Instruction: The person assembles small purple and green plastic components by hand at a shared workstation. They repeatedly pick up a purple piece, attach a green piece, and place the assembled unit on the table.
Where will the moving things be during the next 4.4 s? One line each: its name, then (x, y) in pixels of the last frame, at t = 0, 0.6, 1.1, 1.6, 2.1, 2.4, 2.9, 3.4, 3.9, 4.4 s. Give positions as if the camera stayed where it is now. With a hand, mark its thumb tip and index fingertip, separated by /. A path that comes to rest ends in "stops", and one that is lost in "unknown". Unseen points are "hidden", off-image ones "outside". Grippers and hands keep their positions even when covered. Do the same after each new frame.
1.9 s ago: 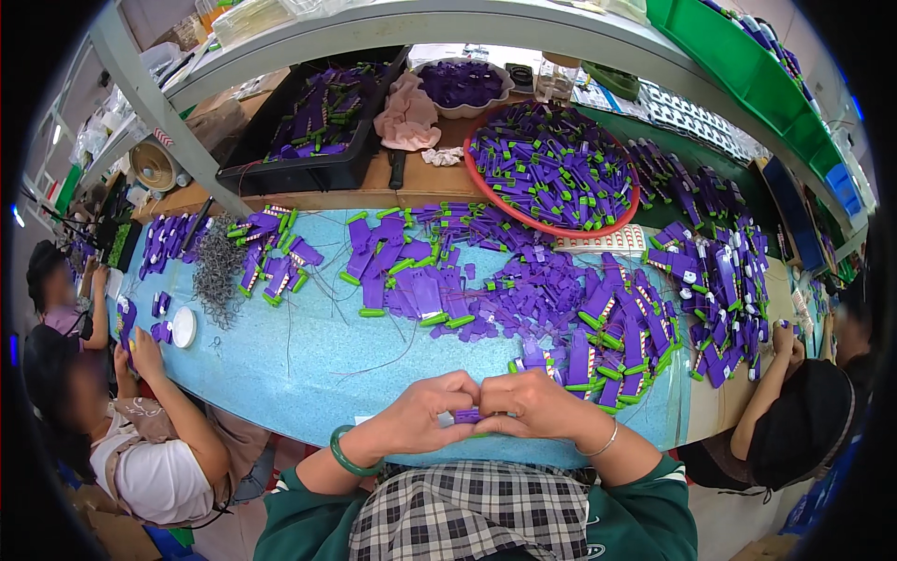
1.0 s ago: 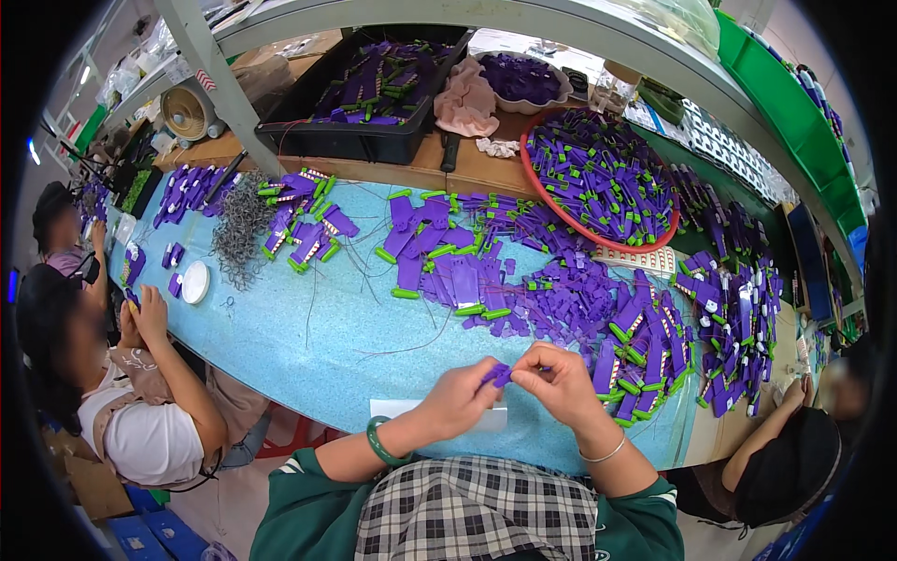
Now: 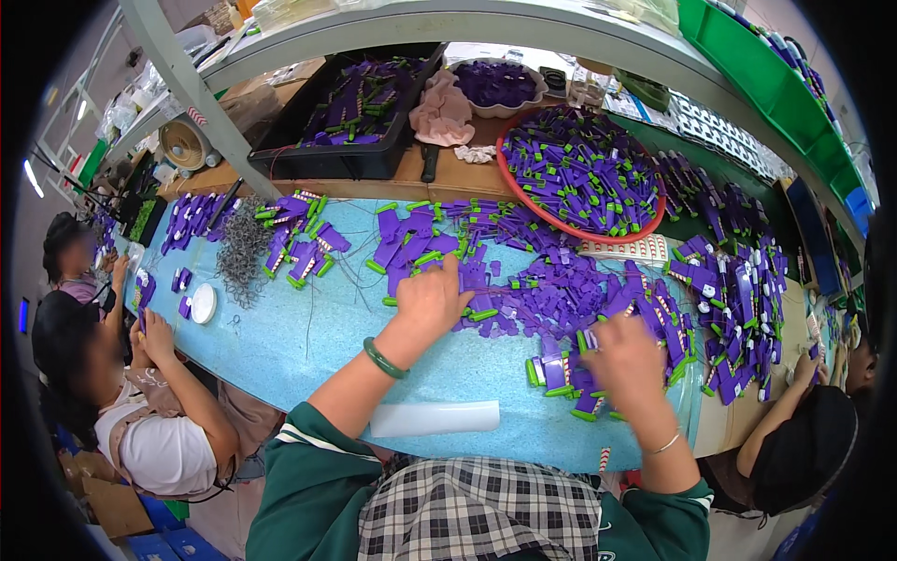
blank white sticker backing sheet: (435, 418) (535, 466) hidden hidden hidden hidden hidden hidden hidden hidden
purple toy blade housing with green end: (398, 287) (314, 285) (402, 291) (383, 311) (467, 359) (467, 369) (449, 396) (445, 394) (438, 391) (409, 382)
sheet of red-and-white striped stickers: (625, 248) (625, 248) (625, 248) (619, 252) (589, 309) (526, 393) (514, 402) (526, 402) (518, 396) (494, 396)
left hand: (470, 295)/(446, 269) (321, 281)/(327, 266) (411, 298)/(419, 286) (388, 311)/(392, 302) (466, 357)/(479, 357) (490, 377)/(493, 375) (474, 397)/(476, 383) (473, 394)/(473, 391) (465, 394)/(461, 392) (443, 384)/(439, 386)
right hand: (590, 358)/(600, 341) (562, 468)/(551, 469) (576, 543)/(584, 537) (637, 262)/(637, 245) (635, 329)/(639, 324) (537, 433)/(546, 412) (482, 398)/(485, 392) (479, 397)/(486, 386) (488, 399)/(500, 389) (590, 424)/(602, 421)

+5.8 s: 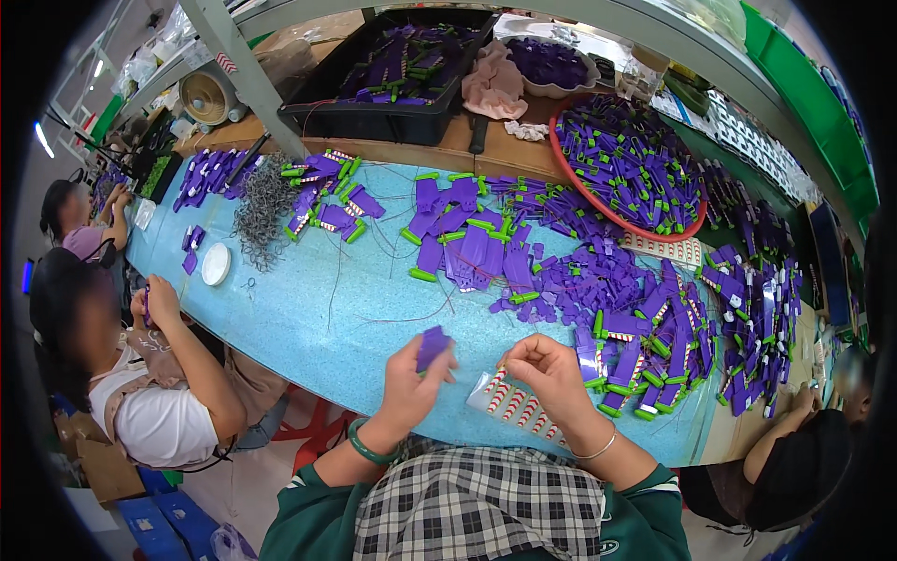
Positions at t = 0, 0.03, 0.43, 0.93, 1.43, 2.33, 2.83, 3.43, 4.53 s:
purple toy blade housing with green end: (433, 348) (443, 352) (482, 361) (496, 353) (496, 354) (511, 384) (492, 379) (510, 407) (535, 383)
red-and-white striped sticker: (496, 380) (496, 380) (511, 364) (516, 362) (515, 362) (503, 383) (507, 378) (523, 398) hidden
left hand: (458, 358)/(459, 348) (461, 361)/(462, 351) (501, 373)/(505, 366) (497, 368)/(510, 343) (495, 375)/(508, 346) (515, 371)/(517, 401) (489, 382)/(490, 379) (492, 401)/(496, 409) (530, 378)/(534, 369)
right hand: (503, 380)/(507, 369) (504, 377)/(507, 364) (513, 380)/(516, 370) (509, 371)/(517, 368) (508, 374)/(517, 370) (490, 399)/(495, 369) (528, 364)/(513, 354) (504, 386)/(500, 417) (548, 389)/(547, 372)

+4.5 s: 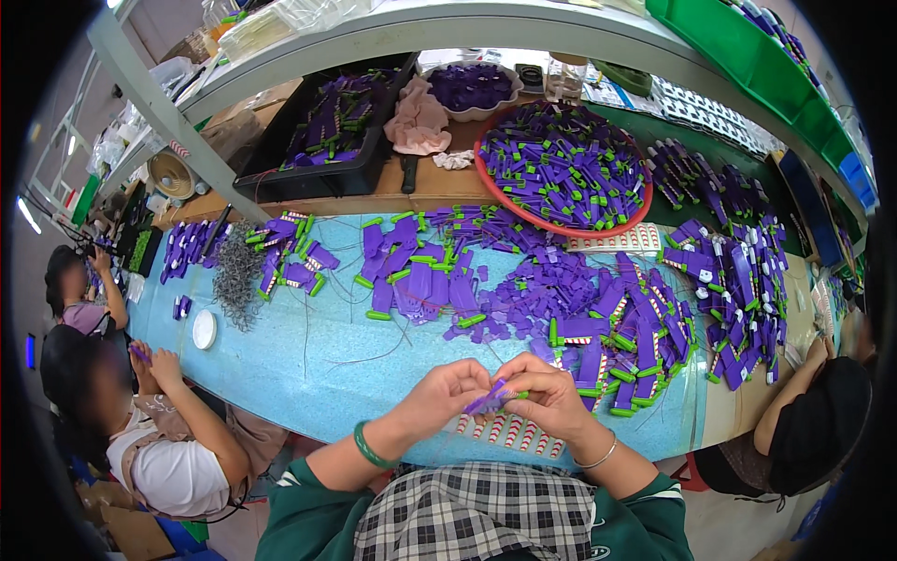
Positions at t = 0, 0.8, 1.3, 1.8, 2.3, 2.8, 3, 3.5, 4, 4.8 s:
purple toy blade housing with green end: (493, 400) (492, 381) (466, 389) (443, 380) (414, 349) (488, 395) (490, 404) (613, 297) hidden hidden
sheet of red-and-white striped stickers: (510, 432) (510, 432) (510, 432) (510, 432) (510, 432) (510, 432) (510, 432) (510, 432) (487, 424) (472, 431)
narrow purple insert with green tip: (493, 390) (475, 378) hidden hidden hidden hidden hidden hidden hidden hidden
small purple plastic cap: hidden hidden hidden hidden (517, 340) (498, 386) (495, 397) hidden hidden hidden
purple toy blade housing with green end: hidden hidden hidden hidden hidden hidden hidden hidden (411, 278) (441, 377)
left hand: (487, 396)/(493, 386) (466, 385)/(471, 367) (480, 399)/(483, 387) (445, 388)/(440, 385) (415, 347)/(428, 345) (496, 403)/(494, 398) (500, 405)/(502, 399) (465, 306)/(480, 293) (417, 291)/(408, 271) (446, 390)/(451, 377)
right hand: (508, 404)/(501, 387) (513, 397)/(504, 381) (490, 421)/(492, 394) (513, 350)/(518, 342) (519, 345)/(516, 332) (502, 387)/(512, 385) (498, 393)/(509, 390) (608, 317)/(612, 306) (474, 418)/(485, 408) (477, 413)/(484, 406)

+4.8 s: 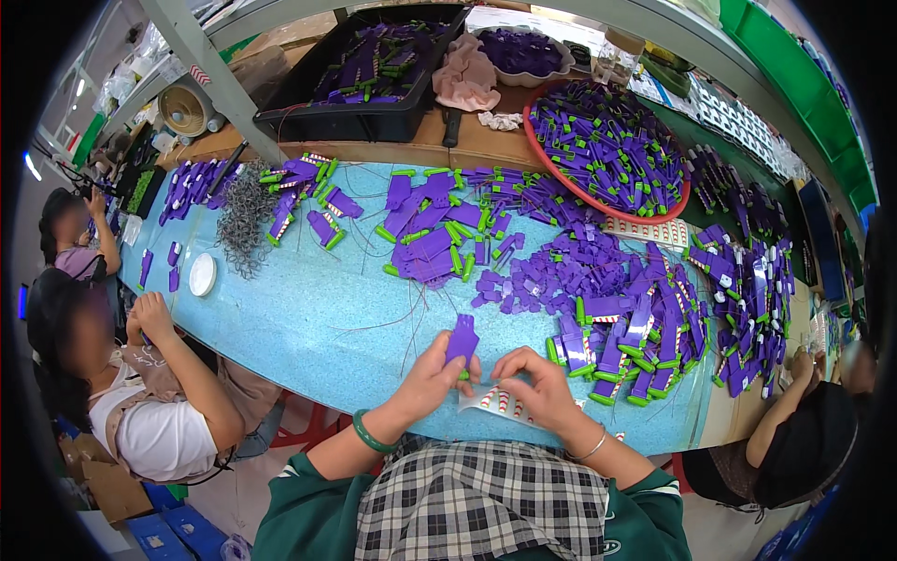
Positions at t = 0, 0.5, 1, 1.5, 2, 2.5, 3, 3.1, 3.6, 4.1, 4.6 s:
purple toy blade housing with green end: (461, 345) (473, 354) (488, 341) (489, 342) (493, 351) (509, 377) (500, 375) (504, 376) (509, 397) (513, 353) (581, 323)
red-and-white striped sticker: (489, 394) (500, 358) (508, 353) (508, 353) (514, 360) (498, 375) (517, 376) (519, 384) (520, 378) (531, 358) (596, 326)
left hand: (466, 359)/(472, 345) (497, 372)/(498, 370) (490, 356)/(503, 330) (492, 365)/(504, 332) (508, 375)/(514, 356) (514, 363)/(513, 398) (490, 371)/(490, 374) (489, 379)/(491, 385) (490, 392)/(494, 397) (508, 358)/(507, 351) (527, 280)/(520, 266)
right hand: (498, 387)/(505, 380) (516, 357)/(522, 341) (504, 365)/(511, 359) (506, 365)/(513, 360) (511, 367)/(522, 368) (490, 390)/(492, 364) (523, 356)/(509, 349) (516, 360)/(510, 361) (504, 390)/(505, 421) (533, 380)/(529, 352) (563, 337)/(569, 311)

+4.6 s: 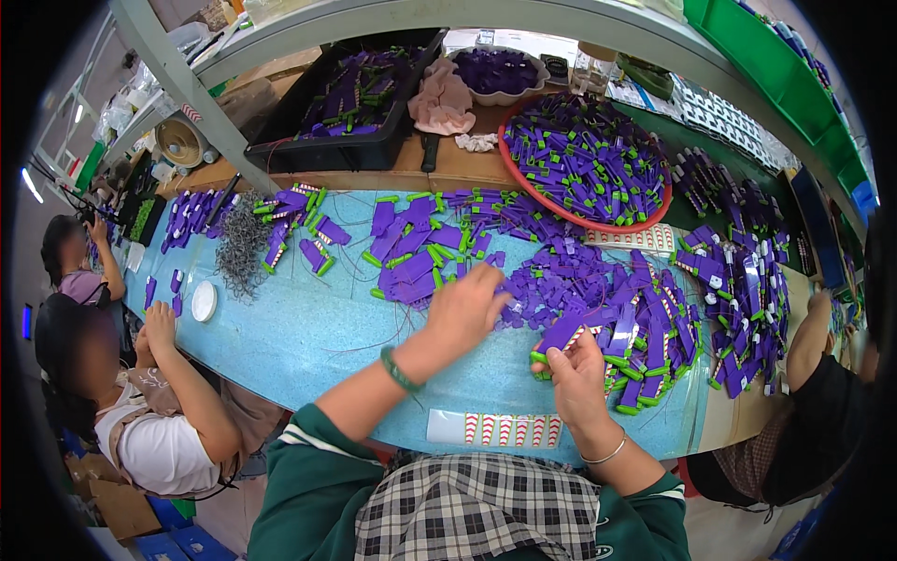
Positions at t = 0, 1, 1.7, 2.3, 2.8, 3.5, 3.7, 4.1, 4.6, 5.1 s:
purple toy blade housing with green end: (561, 337) (505, 351) (491, 404) (457, 397) (354, 336) (491, 392) (503, 384) (582, 336) hidden hidden
red-and-white striped sticker: (573, 339) hidden (504, 399) (435, 370) (369, 337) hidden hidden hidden hidden hidden
narrow purple insert with green tip: (495, 261) (484, 363) (489, 395) hidden hidden hidden hidden hidden hidden hidden
small purple plastic cap: hidden hidden hidden hidden (492, 325) (495, 386) (508, 378) hidden hidden hidden
purple toy blade housing with green end: hidden hidden hidden hidden hidden hidden hidden hidden (348, 305) (460, 379)
red-and-white striped sticker: (471, 428) (471, 428) (471, 428) (471, 428) (471, 428) (471, 428) (471, 428) (471, 428) (471, 428) (482, 400)
left hand: (506, 298)/(498, 285) (483, 371)/(480, 357) (488, 407)/(489, 395) (461, 405)/(453, 396) (358, 329)/(369, 322) (501, 396)/(497, 396) (513, 390)/(510, 388) (418, 274)/(406, 255) (323, 304)/(353, 286) (465, 393)/(468, 383)
right hand: (544, 351)/(548, 326) (513, 377)/(505, 354) (515, 412)/(501, 393) (489, 392)/(501, 379) (504, 330)/(499, 322) (497, 386)/(507, 378) (510, 376)/(519, 371) (566, 363)/(571, 343) (485, 416)/(482, 409) (493, 398)/(496, 389)

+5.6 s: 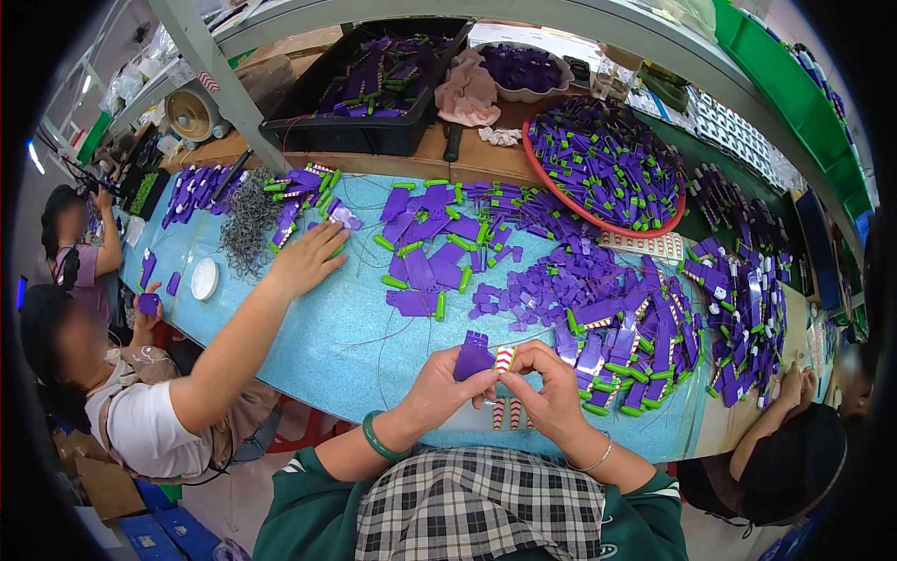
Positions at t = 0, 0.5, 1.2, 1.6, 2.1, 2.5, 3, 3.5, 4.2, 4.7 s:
purple toy blade housing with green end: (474, 358) (484, 352) (491, 361) (494, 370) (503, 384) (497, 388) (510, 404) (512, 368) (522, 355) (511, 364)
red-and-white striped sticker: (505, 359) (504, 361) (509, 373) (508, 376) (517, 394) (518, 390) (520, 387) (530, 370) (540, 351) (528, 357)
narrow purple insert with green tip: hidden hidden hidden hidden hidden hidden hidden hidden (497, 232) (494, 377)
left hand: (491, 371)/(496, 365) (488, 368)/(499, 340) (504, 384)/(512, 366) (489, 369)/(514, 380) (507, 390)/(500, 382) (485, 394)/(488, 402) (490, 403)/(493, 408) (507, 378)/(502, 368) (490, 261)/(488, 252) (500, 385)/(504, 383)
right hand: (505, 374)/(514, 368) (502, 375)/(510, 374) (510, 378)/(520, 382) (496, 382)/(512, 363) (538, 354)/(506, 343) (507, 365)/(511, 376) (511, 408)/(507, 433) (512, 398)/(511, 374) (531, 377)/(527, 341) (514, 386)/(507, 363)

